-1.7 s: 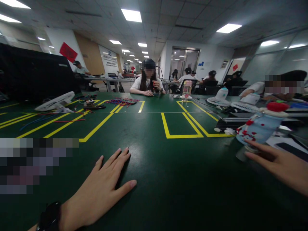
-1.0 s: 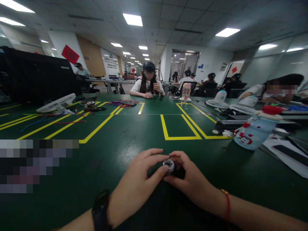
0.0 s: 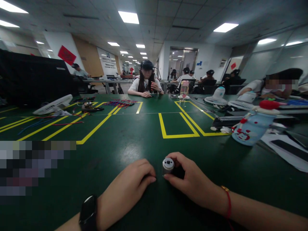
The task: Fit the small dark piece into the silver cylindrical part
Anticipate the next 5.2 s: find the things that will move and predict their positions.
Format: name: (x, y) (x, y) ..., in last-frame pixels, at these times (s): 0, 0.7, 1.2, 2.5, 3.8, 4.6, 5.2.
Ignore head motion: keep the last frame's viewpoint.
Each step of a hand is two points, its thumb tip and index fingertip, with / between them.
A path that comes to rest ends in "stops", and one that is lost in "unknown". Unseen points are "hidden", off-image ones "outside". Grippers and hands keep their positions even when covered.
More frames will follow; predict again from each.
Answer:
silver cylindrical motor: (168, 166) (169, 166) (205, 152) (247, 151) (166, 164) (170, 163) (220, 148)
left hand: (155, 177)/(156, 180) (158, 172)/(167, 163) (151, 169)/(157, 153) (121, 167)/(126, 151) (122, 167)/(127, 150) (162, 166)/(165, 167) (125, 160)/(130, 153)
right hand: (168, 177)/(165, 163) (170, 177)/(165, 159) (205, 156)/(203, 142) (250, 137)/(248, 137) (169, 173)/(160, 151) (171, 175)/(167, 158) (217, 152)/(219, 139)

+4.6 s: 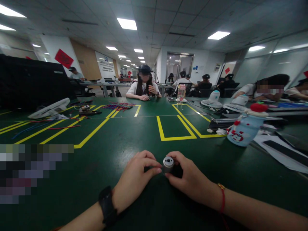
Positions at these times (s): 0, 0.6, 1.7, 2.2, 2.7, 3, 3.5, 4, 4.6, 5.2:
silver cylindrical motor: (168, 164) (216, 149) (231, 152) (231, 152) (231, 152) (224, 149) (165, 164) (167, 164) (181, 160) hidden
small dark ring piece: (158, 173) (158, 173) hidden hidden hidden hidden (166, 159) (163, 165) (159, 172) (159, 172)
left hand: (161, 168)/(163, 168) (124, 163)/(128, 156) (115, 171)/(120, 154) (114, 170)/(119, 155) (117, 168)/(120, 155) (115, 169)/(120, 155) (125, 170)/(129, 157) (163, 154)/(166, 157) (148, 163)/(153, 159) (118, 167)/(123, 153)
right hand: (169, 176)/(165, 160) (213, 152)/(214, 140) (226, 138)/(224, 138) (237, 142)/(235, 142) (239, 148)/(231, 140) (226, 151)/(224, 142) (166, 176)/(164, 153) (168, 175)/(165, 159) (180, 168)/(177, 151) (209, 156)/(210, 141)

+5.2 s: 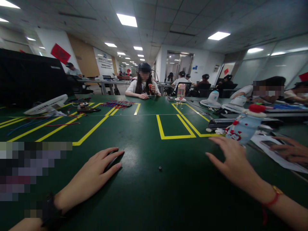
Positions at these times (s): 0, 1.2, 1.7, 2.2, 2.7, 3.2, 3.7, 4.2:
silver cylindrical motor: hidden (236, 151) (225, 147) (162, 163) (163, 163) (171, 162) (232, 149) (235, 151)
left hand: (119, 164)/(123, 151) (118, 166)/(123, 151) (118, 166)/(123, 151) (120, 165)/(124, 152) (164, 153)/(166, 157) (160, 172)/(163, 168) (124, 156)/(129, 150) (121, 164)/(128, 150)
right hand: (209, 155)/(210, 139) (241, 143)/(242, 144) (226, 148)/(223, 139) (162, 172)/(156, 153) (162, 174)/(160, 157) (173, 171)/(169, 153) (225, 150)/(230, 142) (173, 174)/(167, 163)

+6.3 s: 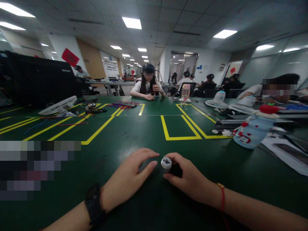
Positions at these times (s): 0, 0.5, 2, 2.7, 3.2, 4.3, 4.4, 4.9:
silver cylindrical motor: (166, 166) (177, 165) (212, 155) (243, 156) (244, 156) (244, 156) (244, 156) (175, 163)
small dark ring piece: (167, 160) hidden (165, 171) stops
left hand: (155, 162)/(160, 157) (162, 163)/(165, 164) (123, 163)/(127, 149) (121, 163)/(125, 150) (123, 164)/(127, 150) stops
right hand: (167, 178)/(163, 161) (176, 173)/(174, 162) (208, 159)/(207, 147) (233, 155)/(239, 144) (170, 172)/(168, 170) (249, 156)/(242, 141) (244, 157)/(239, 143) (176, 169)/(170, 151)

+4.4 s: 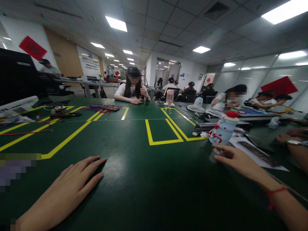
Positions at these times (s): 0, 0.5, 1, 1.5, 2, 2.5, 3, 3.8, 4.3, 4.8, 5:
silver cylindrical motor: (216, 155) (156, 170) (157, 169) (156, 168) (157, 169) (211, 149) (216, 152) (216, 152) (216, 152) (173, 162) (149, 175)
left hand: (99, 177)/(104, 159) (100, 176)/(105, 160) (157, 160)/(161, 164) (155, 158)/(157, 159) (143, 174)/(148, 165) (92, 176)/(99, 160) stops
right hand: (216, 156)/(212, 144) (157, 176)/(152, 157) (155, 180)/(153, 164) (155, 179)/(153, 164) (157, 180)/(154, 159) (206, 150)/(210, 144) (153, 181)/(149, 172) (219, 143)/(220, 146) (219, 145)/(217, 145) (178, 165)/(172, 150) (152, 185)/(143, 164)

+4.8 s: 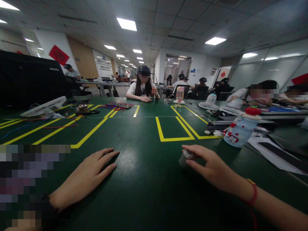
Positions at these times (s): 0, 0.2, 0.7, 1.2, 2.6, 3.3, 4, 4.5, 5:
silver cylindrical motor: (186, 158) (162, 168) (164, 166) (168, 167) (231, 154) (231, 154) (201, 153) (162, 170) (164, 169)
left hand: (114, 166)/(118, 152) (113, 165)/(118, 152) (165, 158)/(168, 160) (157, 173)/(161, 166) (111, 167)/(113, 151) (111, 167)/(113, 151) (113, 166)/(113, 152) (113, 167)/(114, 153) (163, 161)/(166, 164)
right hand: (191, 161)/(184, 146) (165, 177)/(157, 158) (165, 178)/(162, 163) (169, 177)/(165, 157) (237, 142)/(239, 145) (235, 143)/(236, 146) (206, 155)/(201, 143) (166, 180)/(159, 158) (164, 179)/(160, 162)

